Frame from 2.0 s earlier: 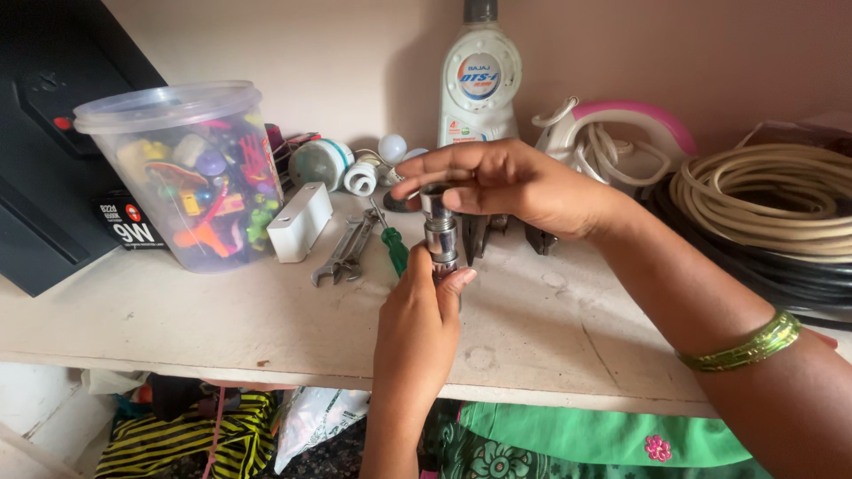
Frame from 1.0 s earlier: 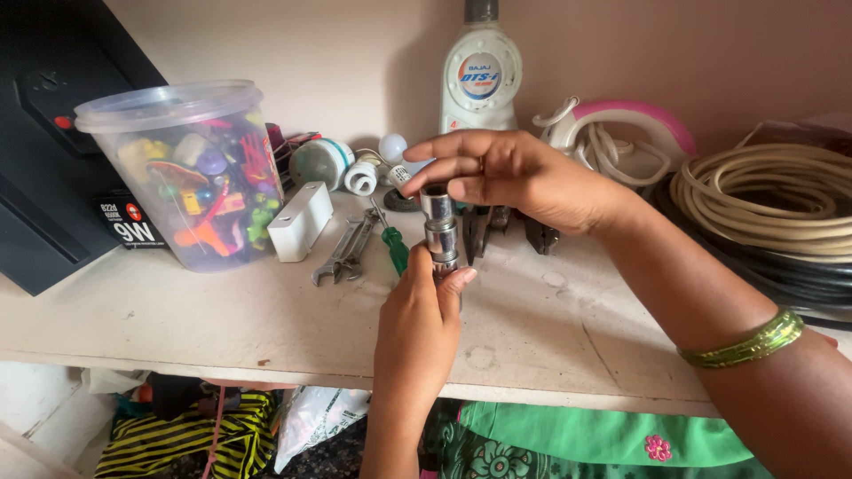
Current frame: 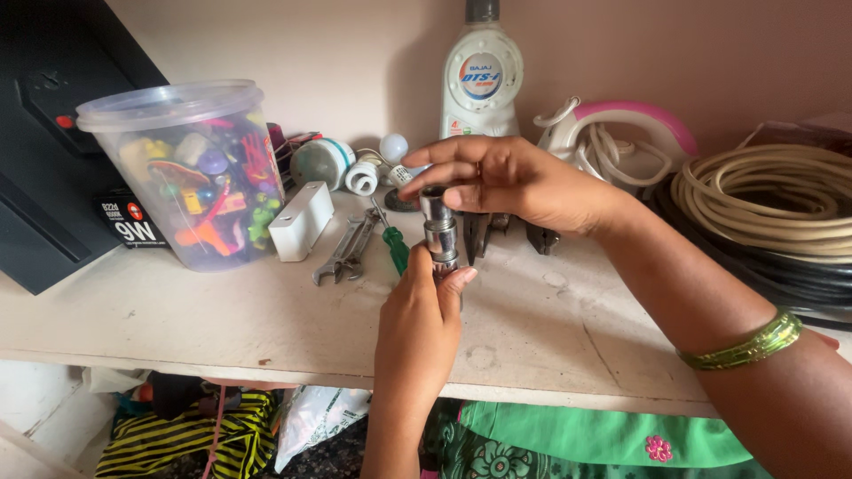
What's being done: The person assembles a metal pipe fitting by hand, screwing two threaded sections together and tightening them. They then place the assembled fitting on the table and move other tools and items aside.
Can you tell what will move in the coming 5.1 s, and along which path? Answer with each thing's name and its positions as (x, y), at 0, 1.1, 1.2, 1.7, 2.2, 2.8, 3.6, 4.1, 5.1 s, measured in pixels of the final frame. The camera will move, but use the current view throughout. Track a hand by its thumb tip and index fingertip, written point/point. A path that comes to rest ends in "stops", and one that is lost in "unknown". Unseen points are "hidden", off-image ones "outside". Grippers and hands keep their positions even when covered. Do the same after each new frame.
left hand: (465, 268)/(442, 265) (468, 269)/(443, 268) (471, 272)/(448, 267) (468, 268)/(443, 267) (470, 270)/(444, 268) (469, 269)/(443, 266) (466, 269)/(441, 266) (461, 269)/(441, 269) (455, 277)/(443, 290)
right hand: (450, 202)/(412, 167) (449, 203)/(415, 178) (443, 215)/(419, 180) (444, 211)/(419, 171) (441, 213)/(417, 171) (433, 218)/(417, 180) (451, 208)/(414, 177) (434, 214)/(431, 192) (455, 223)/(459, 206)

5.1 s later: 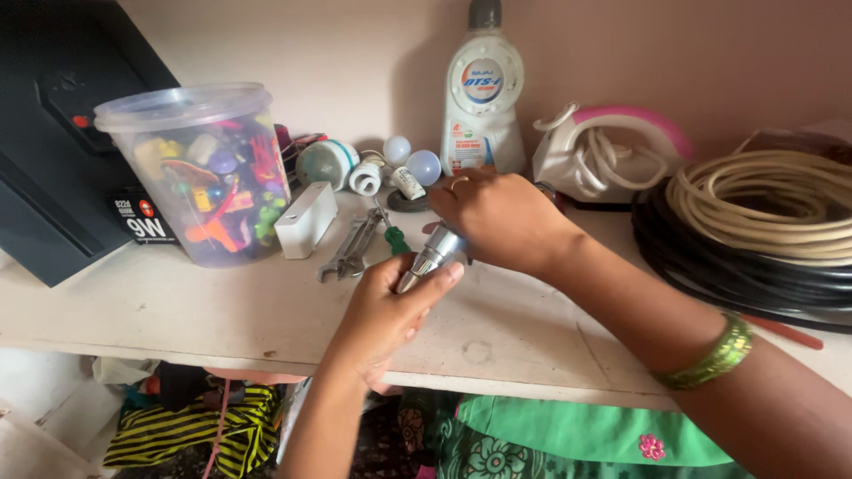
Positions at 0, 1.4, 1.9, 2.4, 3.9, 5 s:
chrome pipe fitting: (439, 249) (499, 239) (509, 261) (509, 273) (503, 289) (503, 268)
left hand: (451, 274)/(441, 287) (473, 255)/(470, 227) (469, 288)/(459, 262) (477, 291)/(463, 279) (469, 280)/(469, 278) (463, 270)/(454, 256)
right hand: (452, 223)/(456, 207) (523, 252)/(512, 213) (538, 274)/(540, 234) (542, 273)/(546, 247) (533, 303)/(535, 285) (525, 296)/(504, 244)

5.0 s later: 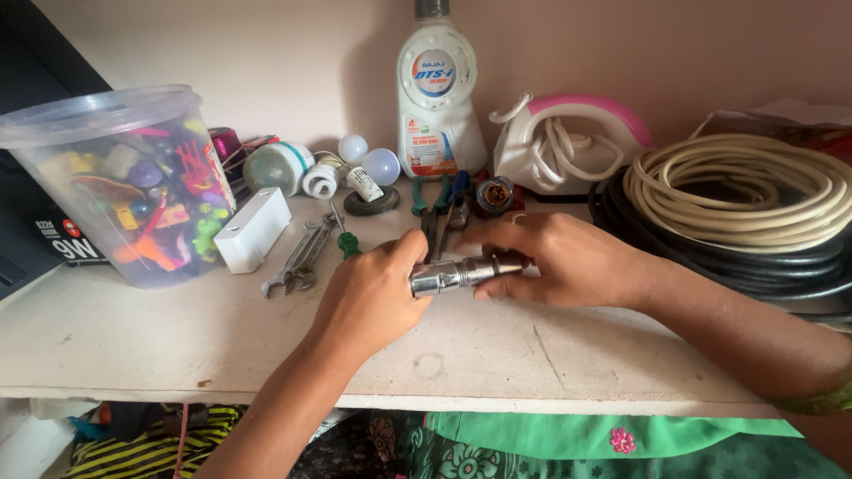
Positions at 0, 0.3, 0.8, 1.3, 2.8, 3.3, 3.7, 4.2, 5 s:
chrome pipe fitting: (463, 273) (458, 242) (555, 171) (548, 171) (544, 196) (535, 217) (522, 243) (527, 242) (537, 227)
left hand: (423, 276)/(412, 263) (417, 269)/(405, 239) (445, 288)/(422, 262) (448, 287)/(426, 250) (484, 191)/(488, 187) (498, 191)/(499, 186) (476, 197)/(498, 195) (481, 195)/(497, 191) (469, 213)/(491, 192)
right hand: (484, 302)/(462, 248) (483, 259)/(471, 224) (540, 182)/(555, 157) (532, 183)/(550, 154) (540, 197)/(545, 170) (531, 233)/(524, 197) (536, 253)/(513, 234) (508, 256)/(513, 244) (536, 254)/(546, 216)

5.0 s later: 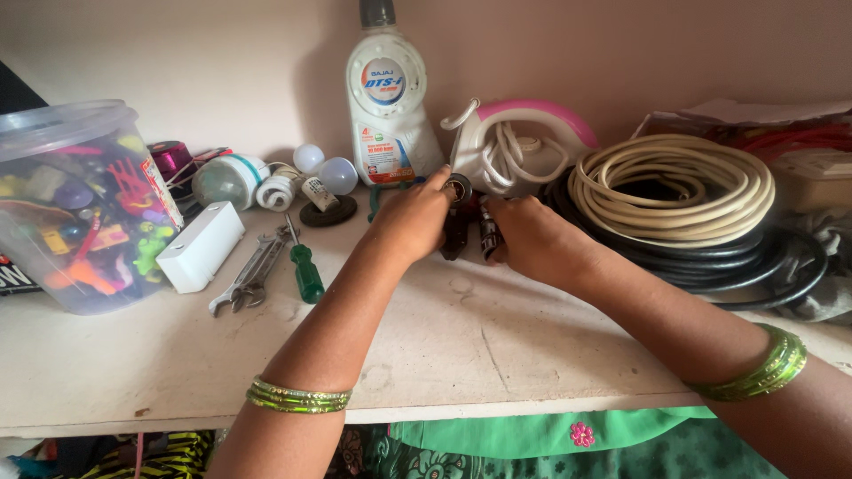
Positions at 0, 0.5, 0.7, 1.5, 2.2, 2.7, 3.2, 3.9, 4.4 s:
left hand: (425, 220)/(447, 198) (431, 213)/(457, 192) (431, 217)/(456, 191) (433, 218)/(449, 195) (434, 224)/(446, 206) (422, 203)/(438, 171) (392, 160)/(389, 155) (279, 269)/(265, 263) (272, 259)/(268, 247)
right hand: (491, 259)/(499, 221) (506, 248)/(490, 208) (504, 248)/(490, 215) (489, 246)/(494, 218) (516, 224)/(490, 202) (475, 217)/(448, 205) (466, 243)/(445, 215) (469, 252)/(452, 225) (468, 254)/(455, 228)

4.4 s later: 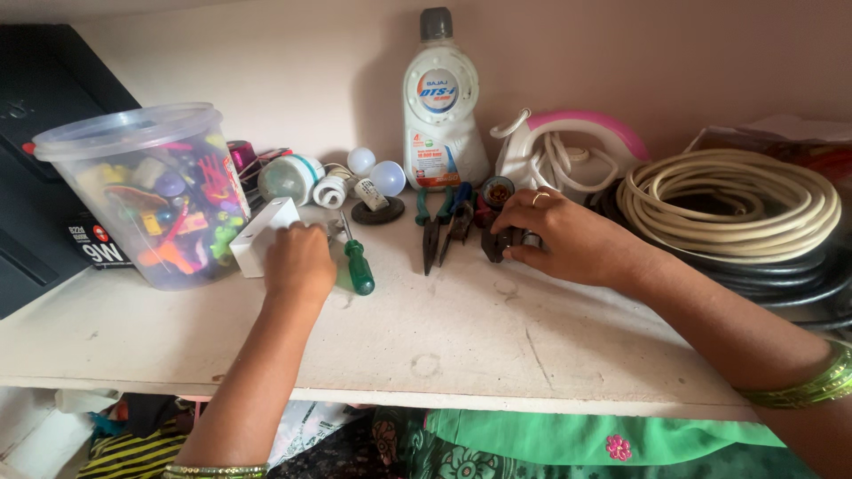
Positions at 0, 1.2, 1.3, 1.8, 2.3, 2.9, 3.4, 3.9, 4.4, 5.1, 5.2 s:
green-handled screwdriver: (354, 250) (406, 210) (428, 221) (441, 202) (465, 192) (434, 215) stops
silver open-ended wrench: (323, 249) (323, 249) (323, 249) (323, 249) (323, 249) (323, 249) (323, 249) (323, 249) (315, 235) stops
left hand: (323, 252)/(320, 240) (395, 236)/(406, 207) (412, 246)/(427, 222) (390, 224)/(401, 201) (332, 256)/(332, 247) (331, 264)/(328, 251) (331, 261)/(330, 252) (330, 261)/(328, 252) (321, 259)/(324, 256) stops
right hand: (509, 256)/(497, 232) (513, 222)/(499, 176) (508, 222)/(499, 162) (522, 210)/(509, 195) (522, 203)/(509, 188) (476, 237)/(460, 227) (466, 256)/(435, 243) (463, 255)/(434, 238) (460, 256)/(424, 241) (477, 238)/(431, 212) (475, 237)/(432, 210)

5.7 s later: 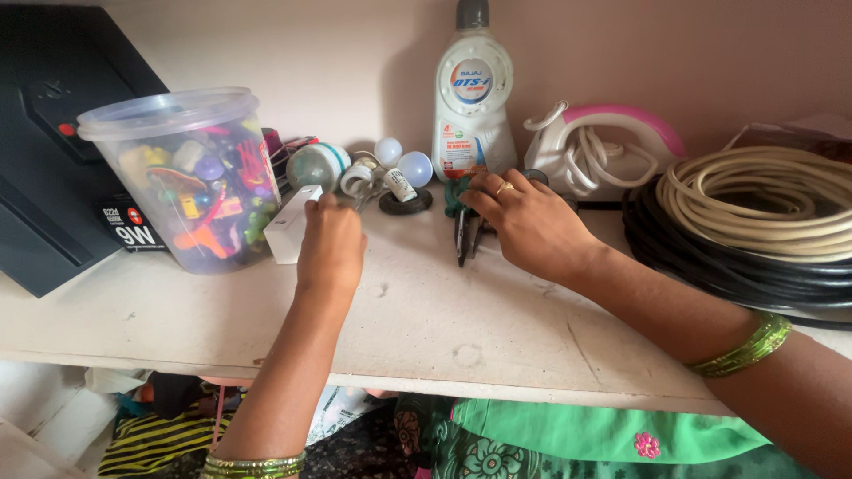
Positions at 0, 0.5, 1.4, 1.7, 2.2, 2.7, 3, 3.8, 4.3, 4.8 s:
silver open-ended wrench: (363, 196) (439, 193) (472, 195) (475, 172) (492, 135) (522, 162) (506, 180) (497, 191) (502, 194) hidden
silver open-ended wrench: (371, 197) (439, 197) (471, 202) (466, 178) (481, 172) (450, 173) (464, 180) (472, 191) (475, 191) hidden
left hand: (359, 237)/(347, 225) (412, 221)/(420, 196) (452, 225)/(454, 191) (473, 186)/(468, 168) (460, 164)/(449, 143) (444, 176)/(443, 167) (454, 184)/(453, 177) (461, 190)/(457, 183) (463, 190)/(460, 188) (485, 192)/(484, 181)
right hand: (509, 223)/(468, 193) (473, 211)/(467, 160) (513, 195)/(479, 169) (519, 176)/(512, 161) (537, 146)/(536, 129) (536, 171)/(537, 163) (534, 200)/(532, 199) (518, 224)/(512, 212) (487, 242)/(504, 220) (495, 209)/(486, 184)

